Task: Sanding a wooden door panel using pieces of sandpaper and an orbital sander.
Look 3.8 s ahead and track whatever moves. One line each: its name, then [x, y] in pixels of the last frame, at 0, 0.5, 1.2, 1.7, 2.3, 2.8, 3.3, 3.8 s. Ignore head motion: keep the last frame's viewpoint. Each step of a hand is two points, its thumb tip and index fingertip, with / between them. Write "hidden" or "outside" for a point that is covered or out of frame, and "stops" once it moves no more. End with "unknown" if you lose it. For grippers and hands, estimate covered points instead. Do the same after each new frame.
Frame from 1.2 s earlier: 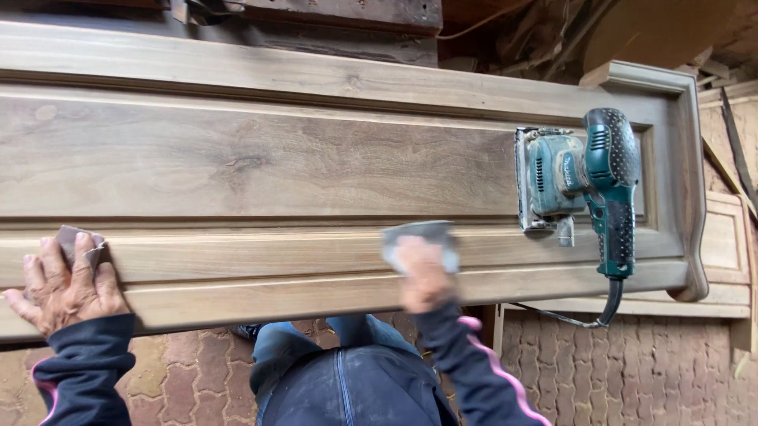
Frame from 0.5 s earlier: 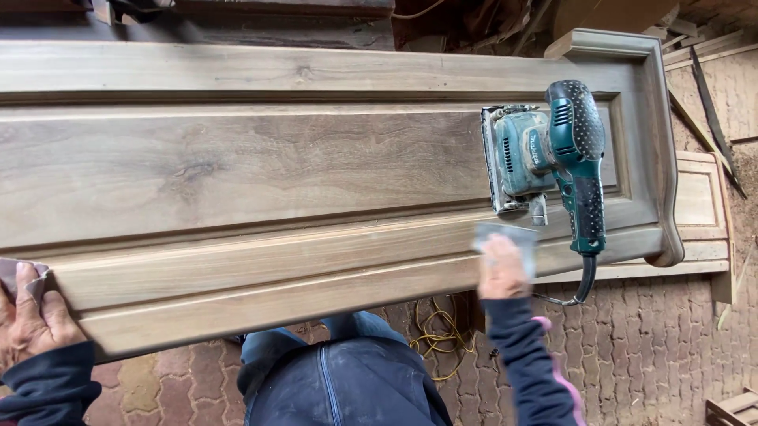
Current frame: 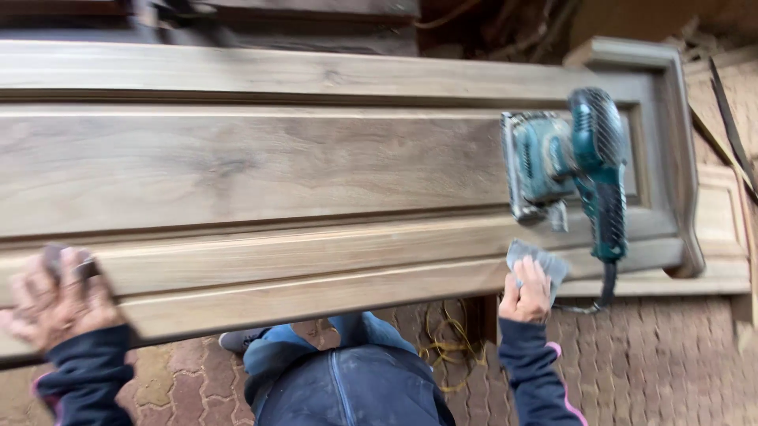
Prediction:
grey sandpaper sheet: [538, 269] [247, 278] outside outside outside outside outside outside
small folded brown sandpaper: [69, 264] [35, 262] outside outside outside outside outside outside
left hand: [79, 282]/[78, 268] [79, 279]/[32, 257] outside outside outside outside outside outside
right hand: [506, 276]/[507, 265] [258, 305]/[214, 291] outside outside outside outside outside outside

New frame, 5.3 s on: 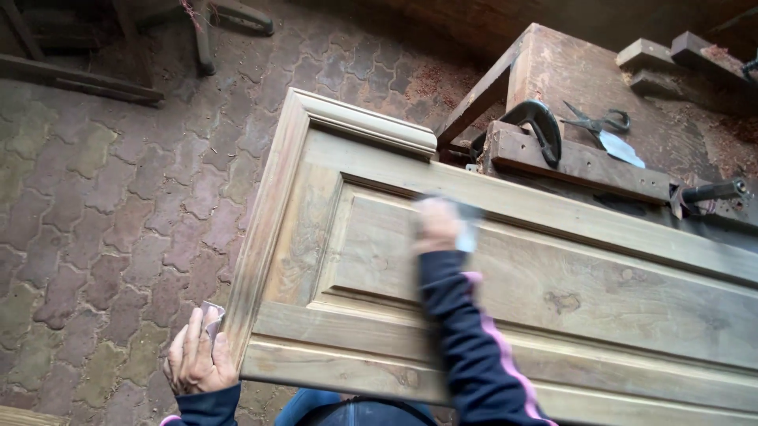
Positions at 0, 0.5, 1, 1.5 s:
grey sandpaper sheet: [451, 220] [580, 281] [524, 310] [489, 296]
small folded brown sandpaper: [212, 318] [270, 308] [296, 316] [303, 319]
left hand: [220, 337]/[210, 314] [280, 324]/[278, 299] [303, 332]/[302, 309] [314, 338]/[314, 314]
right hand: [433, 221]/[428, 207] [546, 275]/[548, 264] [487, 312]/[484, 298] [477, 312]/[465, 292]

